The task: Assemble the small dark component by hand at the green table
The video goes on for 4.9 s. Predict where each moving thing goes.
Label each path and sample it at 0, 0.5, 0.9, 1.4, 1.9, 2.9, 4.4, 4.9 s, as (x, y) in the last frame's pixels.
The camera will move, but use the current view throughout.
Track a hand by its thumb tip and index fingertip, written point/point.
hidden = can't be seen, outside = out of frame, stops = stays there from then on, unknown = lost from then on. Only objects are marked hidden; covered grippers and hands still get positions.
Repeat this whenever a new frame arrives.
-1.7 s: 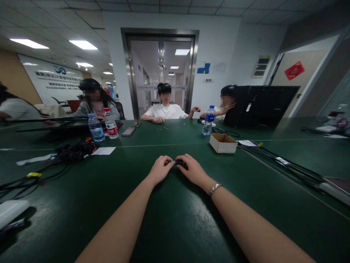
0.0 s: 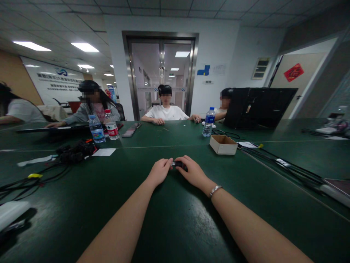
right hand: (178, 168)/(175, 162) (178, 167)/(175, 162) (178, 167)/(175, 162) (178, 167)/(175, 162) (178, 168)/(175, 162) (178, 170)/(174, 164) (279, 175)/(281, 181) (284, 176)/(287, 183)

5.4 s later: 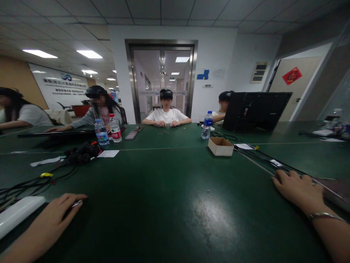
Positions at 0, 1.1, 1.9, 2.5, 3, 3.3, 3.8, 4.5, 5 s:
small black component with silver screw: (77, 204) (167, 165) (174, 162) stops
left hand: (84, 202)/(90, 200) (161, 156)/(160, 157) (166, 160)/(166, 154) (168, 159)/(166, 158) stops
right hand: (273, 174)/(276, 176) (164, 171)/(167, 169) (171, 166)/(170, 161) (173, 165)/(172, 161) (173, 165)/(171, 161) (173, 165)/(171, 161) (173, 165)/(172, 159) (175, 162)/(174, 157) (175, 162)/(174, 157)

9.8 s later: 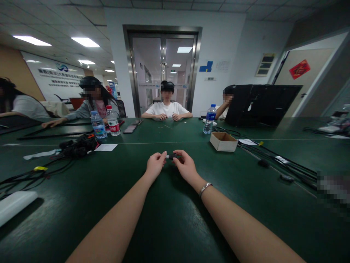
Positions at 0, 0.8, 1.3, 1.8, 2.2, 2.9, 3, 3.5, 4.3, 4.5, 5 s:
left hand: (167, 152)/(165, 160) (170, 157)/(167, 154) (169, 154)/(167, 157) (168, 154)/(166, 153) (170, 155)/(168, 157) (168, 154)/(168, 159) (169, 156)/(169, 157) (167, 153)/(167, 159) (170, 156)/(169, 159) (171, 160)/(169, 157) (170, 155)/(169, 161)

